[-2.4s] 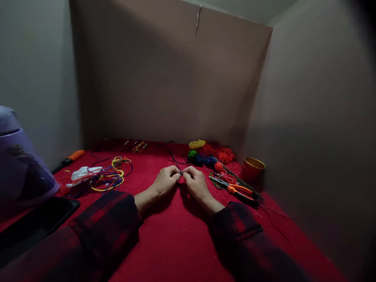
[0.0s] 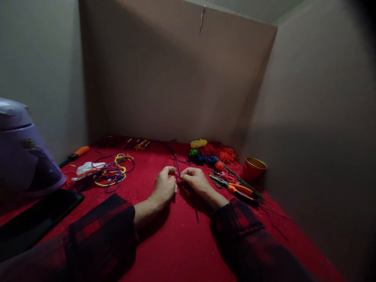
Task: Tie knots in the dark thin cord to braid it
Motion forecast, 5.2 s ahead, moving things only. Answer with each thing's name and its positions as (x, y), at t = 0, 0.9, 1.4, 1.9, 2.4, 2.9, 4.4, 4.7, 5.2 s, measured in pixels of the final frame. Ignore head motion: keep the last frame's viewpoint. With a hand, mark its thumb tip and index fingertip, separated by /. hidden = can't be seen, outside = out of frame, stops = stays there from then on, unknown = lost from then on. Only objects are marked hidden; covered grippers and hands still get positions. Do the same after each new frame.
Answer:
right hand: (181, 176)/(183, 179) (183, 177)/(183, 181) (181, 185)/(180, 188) (184, 173)/(180, 179) (180, 176)/(178, 179) (180, 176)/(180, 180) (181, 178)/(182, 180) (181, 178)/(182, 180) (180, 182)/(183, 186)

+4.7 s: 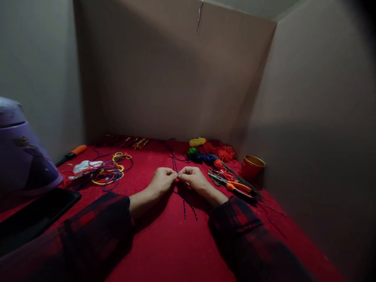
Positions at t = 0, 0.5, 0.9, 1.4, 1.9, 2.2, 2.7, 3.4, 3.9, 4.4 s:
left hand: (178, 175)/(178, 179) (175, 176)/(175, 180) (180, 178)/(177, 180) (180, 176)/(178, 179) (175, 177)/(176, 180) (179, 179)/(179, 183) (195, 210)/(190, 215) (170, 172)/(172, 169) (177, 179)/(179, 182) (176, 177)/(176, 182)
right hand: (179, 176)/(180, 178) (179, 180)/(181, 184) (179, 186)/(178, 190) (181, 169)/(179, 172) (178, 175)/(182, 180) (180, 176)/(183, 180) (181, 178)/(183, 181) stops

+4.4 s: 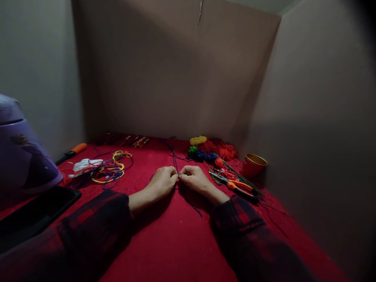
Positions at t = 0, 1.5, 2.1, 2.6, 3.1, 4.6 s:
right hand: (182, 177)/(182, 179) (182, 170)/(178, 175) (194, 166)/(193, 169) (181, 169)/(179, 175) (179, 174)/(182, 180) (180, 176)/(182, 179)

